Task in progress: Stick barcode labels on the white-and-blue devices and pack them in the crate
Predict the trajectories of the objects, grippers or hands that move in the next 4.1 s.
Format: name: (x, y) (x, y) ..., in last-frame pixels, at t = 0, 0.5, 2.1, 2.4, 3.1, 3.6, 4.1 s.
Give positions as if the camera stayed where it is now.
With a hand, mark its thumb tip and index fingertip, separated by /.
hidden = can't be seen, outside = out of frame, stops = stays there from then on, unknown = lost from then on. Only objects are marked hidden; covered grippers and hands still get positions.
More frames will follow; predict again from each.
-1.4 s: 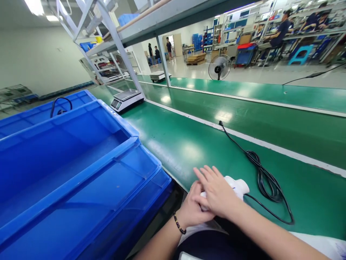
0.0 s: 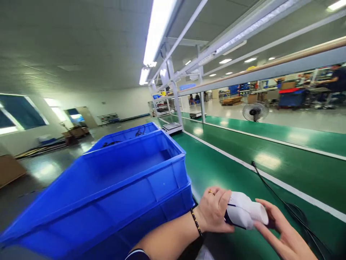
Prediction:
white-and-blue device with black cord: (237, 209) (151, 133) hidden hidden hidden hidden hidden
left hand: (234, 223)/(231, 192) (150, 151)/(148, 121) (254, 252)/(281, 249) outside outside outside outside
right hand: (255, 223)/(253, 205) (229, 203)/(224, 195) outside outside outside outside outside

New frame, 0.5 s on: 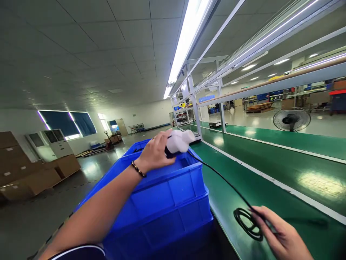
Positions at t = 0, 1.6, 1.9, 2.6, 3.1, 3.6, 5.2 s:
left hand: (173, 158)/(172, 133) outside outside outside outside outside outside

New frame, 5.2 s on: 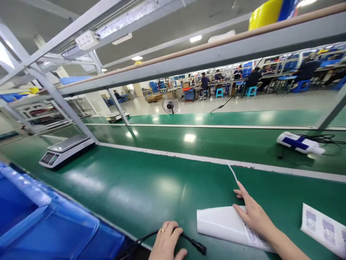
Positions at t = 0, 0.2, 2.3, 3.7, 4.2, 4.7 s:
white-and-blue device with black cord: (298, 144) (298, 144) (205, 165) (142, 222) (139, 235) (137, 228)
partly used barcode label sheet: (232, 227) (236, 229) hidden (220, 237) stops
barcode label: (234, 174) (235, 175) (202, 147) hidden hidden (174, 225)
left hand: (179, 245)/(183, 235) (178, 238)/(186, 237) (185, 224)/(172, 202) (160, 241)/(147, 216) (164, 250)/(152, 233) (159, 237)/(150, 221)
right hand: (237, 202)/(238, 182) (236, 206)/(238, 182) (222, 169)/(207, 154) unknown

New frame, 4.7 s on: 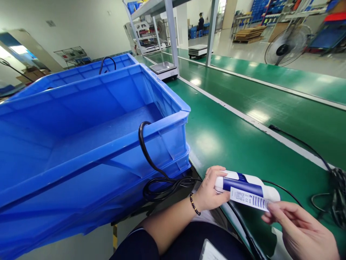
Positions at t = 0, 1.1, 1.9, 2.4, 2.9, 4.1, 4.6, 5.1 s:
white-and-blue device with black cord: (244, 187) (245, 190) (245, 190) (244, 190) (244, 190) (247, 194) (248, 194) (248, 190)
barcode label: (250, 199) hidden hidden hidden (247, 199) hidden (246, 196) (258, 195)
left hand: (234, 196)/(228, 176) (239, 207)/(232, 184) (239, 206)/(232, 183) (239, 207)/(232, 183) (238, 206)/(232, 183) (237, 212)/(231, 183) (235, 211)/(229, 182) (235, 199)/(230, 175)

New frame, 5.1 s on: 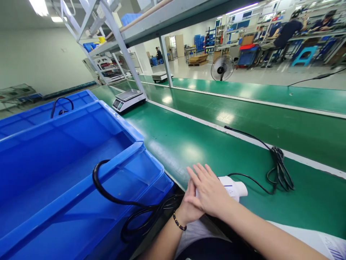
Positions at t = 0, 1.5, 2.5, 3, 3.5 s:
white-and-blue device with black cord: (222, 190) (217, 180) (219, 209) (191, 216) outside
barcode label: (229, 191) hidden hidden (187, 209) hidden
left hand: (215, 202)/(206, 181) (217, 190)/(219, 170) (207, 211)/(219, 218) (190, 224)/(219, 221) (44, 133)/outside
right hand: (183, 201)/(187, 169) (231, 194)/(223, 177) unknown

